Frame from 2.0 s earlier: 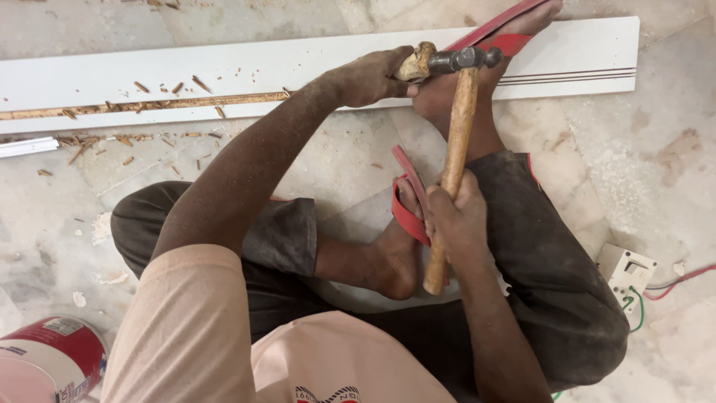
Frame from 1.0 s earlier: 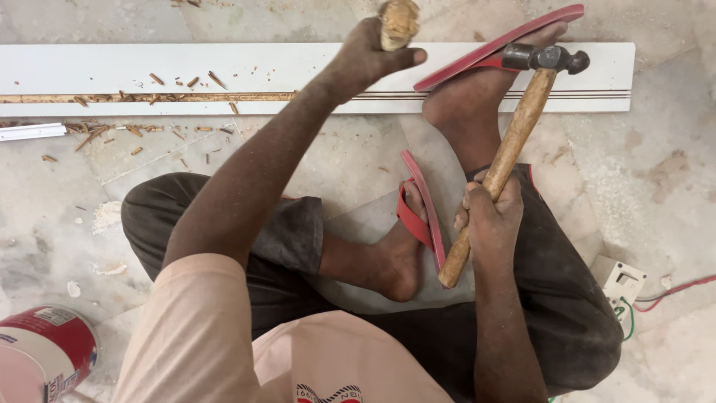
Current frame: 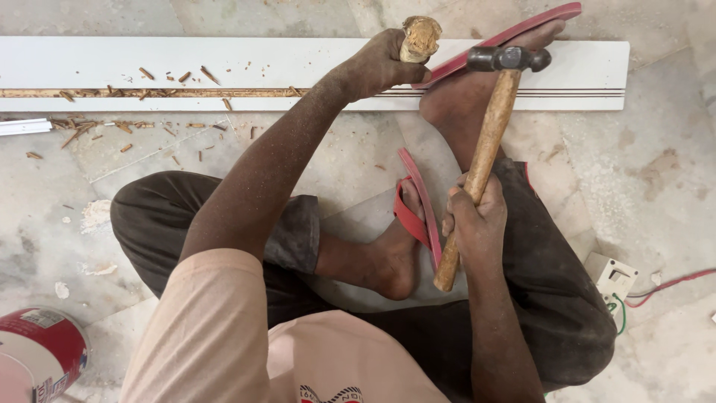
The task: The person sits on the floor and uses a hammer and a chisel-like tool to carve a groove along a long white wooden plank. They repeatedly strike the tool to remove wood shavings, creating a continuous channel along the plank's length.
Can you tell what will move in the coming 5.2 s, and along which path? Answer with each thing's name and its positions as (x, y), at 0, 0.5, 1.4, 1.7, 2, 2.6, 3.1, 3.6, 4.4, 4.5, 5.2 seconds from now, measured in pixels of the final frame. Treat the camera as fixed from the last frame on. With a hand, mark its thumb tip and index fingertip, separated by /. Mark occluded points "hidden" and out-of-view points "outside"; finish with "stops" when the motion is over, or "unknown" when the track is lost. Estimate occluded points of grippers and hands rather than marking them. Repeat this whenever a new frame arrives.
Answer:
ball-peen hammer with wooden handle: (489, 146) (498, 128) (563, 99) (481, 137) (486, 137) (566, 136) (488, 148) (477, 154) (457, 160) (494, 143) (499, 139)
chisel with worn wooden handle: (416, 45) (414, 44) (412, 41) (421, 48) (431, 50) (442, 54) (431, 65) (436, 66) (416, 72) (419, 59) (419, 42)
left hand: (426, 77)/(417, 73) (423, 77)/(417, 71) (422, 74)/(411, 72) (425, 81)/(424, 69) (433, 84)/(441, 60) (436, 87)/(446, 63) (430, 92)/(430, 63) (411, 80)/(418, 62) (402, 88)/(408, 68) (396, 74)/(400, 59) (410, 66)/(405, 44)
right hand: (455, 191)/(460, 183) (463, 193)/(475, 180) (504, 176)/(513, 169) (456, 175)/(465, 172) (467, 179)/(483, 153) (501, 182)/(511, 175) (467, 190)/(469, 183) (452, 190)/(458, 183) (440, 192)/(444, 187) (466, 186)/(472, 175) (464, 188)/(470, 179)

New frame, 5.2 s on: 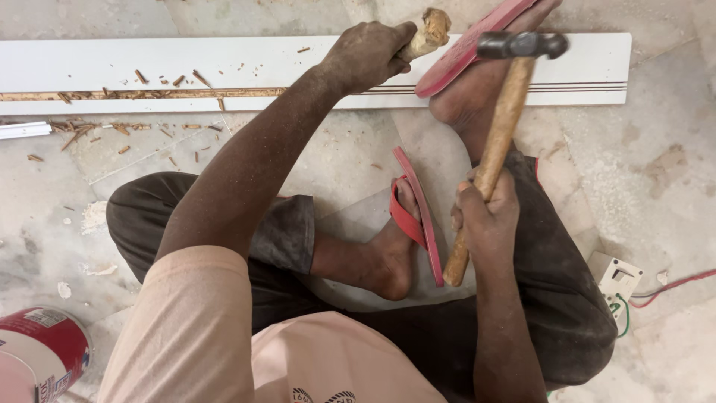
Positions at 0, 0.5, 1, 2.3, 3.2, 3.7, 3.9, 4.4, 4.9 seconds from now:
ball-peen hammer with wooden handle: (500, 137) (510, 128) (472, 146) (495, 150) (510, 134) (524, 140) (469, 144) (512, 133) (529, 143)
chisel with worn wooden handle: (420, 41) (428, 55) (430, 59) (416, 45) (419, 64) (421, 71) (418, 72) (420, 70) (348, 51)
left hand: (410, 65)/(405, 44) (410, 70)/(412, 52) (414, 70)/(417, 52) (405, 67)/(405, 30) (400, 76)/(407, 54) (403, 80)/(407, 65) (406, 77)/(407, 65) (402, 75)/(405, 64) (332, 54)/(345, 36)
right hand: (465, 186)/(471, 177) (475, 178)/(483, 166) (446, 183)/(451, 172) (464, 185)/(470, 178) (467, 181)/(478, 174) (473, 181)/(485, 171) (443, 188)/(449, 180) (468, 183)/(474, 173) (479, 182)/(490, 171)

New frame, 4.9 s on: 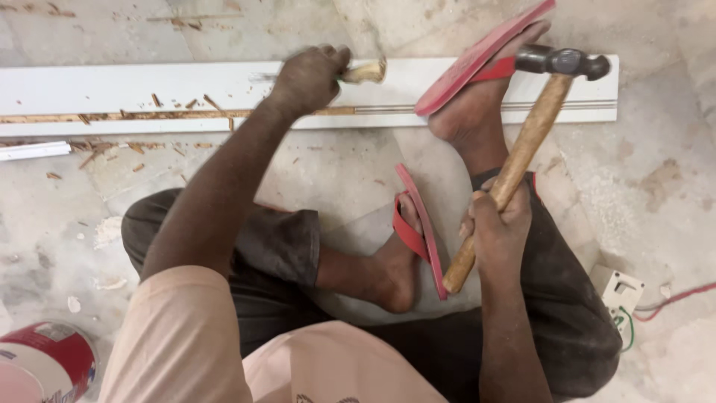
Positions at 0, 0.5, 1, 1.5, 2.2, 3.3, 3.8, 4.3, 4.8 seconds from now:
ball-peen hammer with wooden handle: (524, 154) (468, 166) (519, 144) (432, 207) (532, 232) (434, 177) (435, 170) (439, 163) (440, 163)
chisel with worn wooden handle: (347, 74) (359, 96) (355, 103) (230, 72) (354, 53) (343, 47) (352, 47) (360, 48) (368, 48)
long white wooden plank: (257, 94) (204, 91) (172, 101) (243, 94) stops
left hand: (332, 78)/(344, 61) (350, 128)/(356, 57) (345, 134)/(359, 69) (247, 92)/(227, 69) (370, 94)/(340, 42) (361, 53)/(350, 56) (371, 53)/(373, 51) (375, 56)/(378, 53) (377, 59)/(373, 61)
right hand: (477, 194)/(487, 183) (449, 204)/(455, 195) (484, 206)/(494, 214) (412, 241)/(414, 223) (498, 249)/(505, 246) (419, 203)/(423, 206) (418, 196)/(422, 198) (422, 189)/(425, 192) (422, 190)/(426, 192)

